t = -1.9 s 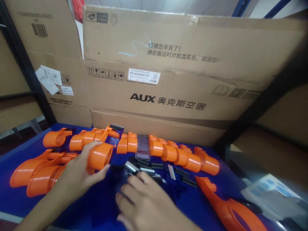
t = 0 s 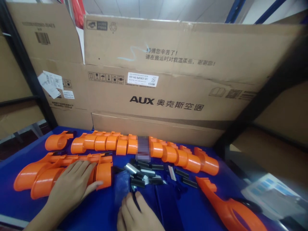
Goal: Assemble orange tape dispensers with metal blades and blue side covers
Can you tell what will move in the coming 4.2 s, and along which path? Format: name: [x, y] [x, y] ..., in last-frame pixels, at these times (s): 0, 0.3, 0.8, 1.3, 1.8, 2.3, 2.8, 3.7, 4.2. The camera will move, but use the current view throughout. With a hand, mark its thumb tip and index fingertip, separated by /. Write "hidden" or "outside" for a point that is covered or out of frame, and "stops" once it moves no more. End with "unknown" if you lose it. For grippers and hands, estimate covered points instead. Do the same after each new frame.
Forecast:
orange tape dispenser body: [76, 172] [85, 167] [129, 172] [151, 166] [150, 181] [138, 179] [136, 181] [145, 184] [146, 184]
serrated metal blade: hidden hidden hidden hidden hidden [149, 173] [151, 168] [161, 151] [163, 152]
left hand: [97, 179]/[94, 165] [89, 169]/[89, 155] [133, 195]/[134, 165] [157, 182]/[158, 163] [149, 155]/[153, 151] [136, 153]/[137, 154] [134, 151]/[137, 153] [142, 154]/[138, 148] [145, 155]/[143, 148]
right hand: [118, 211]/[120, 209] [117, 209]/[121, 204] [117, 216]/[125, 220] [163, 144]/[159, 143] [161, 147]/[158, 149] [154, 173]/[156, 177] [159, 169]/[160, 172] [167, 149]/[167, 149] [168, 150]/[168, 151]

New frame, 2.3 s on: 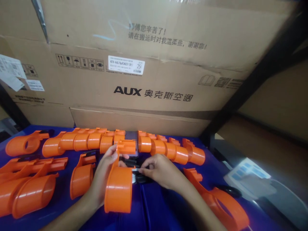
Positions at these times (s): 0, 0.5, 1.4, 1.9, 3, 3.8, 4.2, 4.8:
orange tape dispenser body: [119, 183] [116, 184] [128, 186] [127, 188] [127, 189] [122, 189] [114, 187] [116, 187]
serrated metal blade: [136, 170] [138, 165] [148, 146] [150, 147] [150, 147] [134, 144] [130, 143] [131, 143]
left hand: [119, 151]/[122, 151] [117, 149]/[122, 151] [125, 152]/[124, 144] [128, 153]/[128, 144] [126, 153]/[128, 145] [121, 152]/[127, 147] [119, 149]/[122, 162] [122, 150]/[124, 147]
right hand: [141, 169]/[143, 173] [146, 165]/[147, 169] [154, 144]/[154, 144] [155, 144]/[155, 145] [155, 146]/[157, 149] [150, 153]/[144, 151] [156, 160]/[160, 167] [152, 165]/[149, 161]

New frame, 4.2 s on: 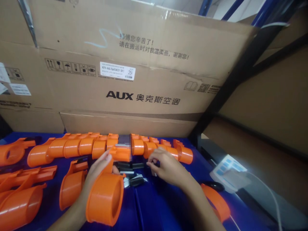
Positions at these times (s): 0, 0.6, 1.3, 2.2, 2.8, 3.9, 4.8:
orange tape dispenser body: [106, 191] [109, 191] [128, 199] [116, 199] [119, 202] stops
serrated metal blade: [123, 146] [123, 146] [125, 152] [123, 149] [123, 152] [123, 155] [123, 156]
black roller: [138, 166] [138, 165] [135, 154] [123, 154] [123, 157] [123, 160] [123, 162]
left hand: [112, 152]/[115, 166] [115, 154]/[117, 150] [130, 170]/[124, 148] [123, 165]/[122, 149] [126, 164]/[124, 152] [125, 163]/[121, 154] [126, 164]/[122, 156]
right hand: [149, 162]/[152, 168] [145, 167]/[142, 163] [143, 157]/[142, 150] [144, 156]/[143, 156] [146, 157]/[144, 160] [140, 161]/[138, 156] [145, 160]/[144, 163]

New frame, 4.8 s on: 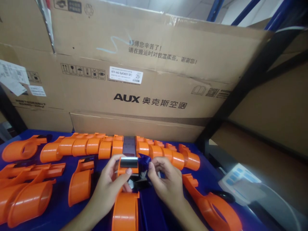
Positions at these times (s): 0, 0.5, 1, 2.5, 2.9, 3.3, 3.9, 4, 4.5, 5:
orange tape dispenser body: [126, 204] [126, 206] [127, 206] [124, 206] [122, 214] [124, 215] [100, 184] [97, 183] [91, 196] [100, 190]
black roller: [129, 164] [130, 165] [129, 164] [127, 163] [138, 180] hidden hidden hidden hidden hidden
small blue side cover: [144, 162] [141, 172] [140, 170] [137, 169] [147, 193] [137, 185] [111, 166] [106, 163] [87, 149] [92, 147]
left hand: [132, 167]/[127, 158] [133, 167]/[128, 159] [133, 167]/[128, 159] [130, 166]/[124, 154] [138, 185]/[133, 155] [140, 187]/[142, 162] [97, 143]/[113, 146] [90, 142]/[110, 143] [83, 145]/[112, 139] [91, 146]/[114, 144]
right hand: [150, 164]/[150, 166] [147, 175]/[144, 176] [143, 175]/[141, 175] [144, 178]/[147, 177] [150, 183]/[138, 157] [142, 180]/[141, 168] [135, 177]/[130, 174] [126, 194]/[123, 178] [98, 218]/[99, 210] [148, 169]/[137, 163]

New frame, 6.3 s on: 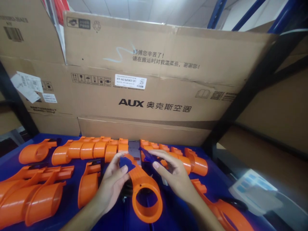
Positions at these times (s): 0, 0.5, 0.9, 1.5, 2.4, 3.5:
orange tape dispenser body: [142, 189] [148, 185] [147, 181] [148, 185] [147, 185] [137, 166]
small blue side cover: [127, 164] [130, 173] [128, 174] [129, 182] [130, 184] hidden
large blue plastic cover: [149, 158] [150, 165] [149, 168] [152, 170] [151, 173] [143, 179]
left hand: [128, 165]/[126, 153] [135, 177]/[126, 153] [135, 179]/[124, 152] [137, 188]/[123, 155] [137, 188]/[122, 154] [132, 180]/[122, 160]
right hand: [153, 161]/[150, 150] [150, 171]/[145, 159] [150, 175]/[145, 160] [152, 177]/[148, 160] [152, 181]/[146, 163] [143, 186]/[146, 166]

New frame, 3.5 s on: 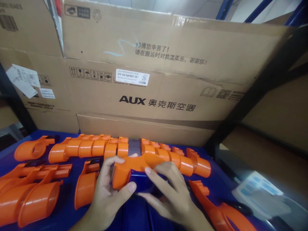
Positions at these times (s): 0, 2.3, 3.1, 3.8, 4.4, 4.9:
orange tape dispenser body: [137, 167] hidden [64, 187] [62, 190] stops
orange tape dispenser body: [41, 200] [41, 200] [41, 200] [24, 201] [145, 189] [122, 198]
right hand: [144, 188]/[148, 168] [192, 161]/[156, 162] [191, 164]/[155, 172] [168, 167]/[151, 169] [161, 155]/[155, 151] [148, 169]/[149, 174]

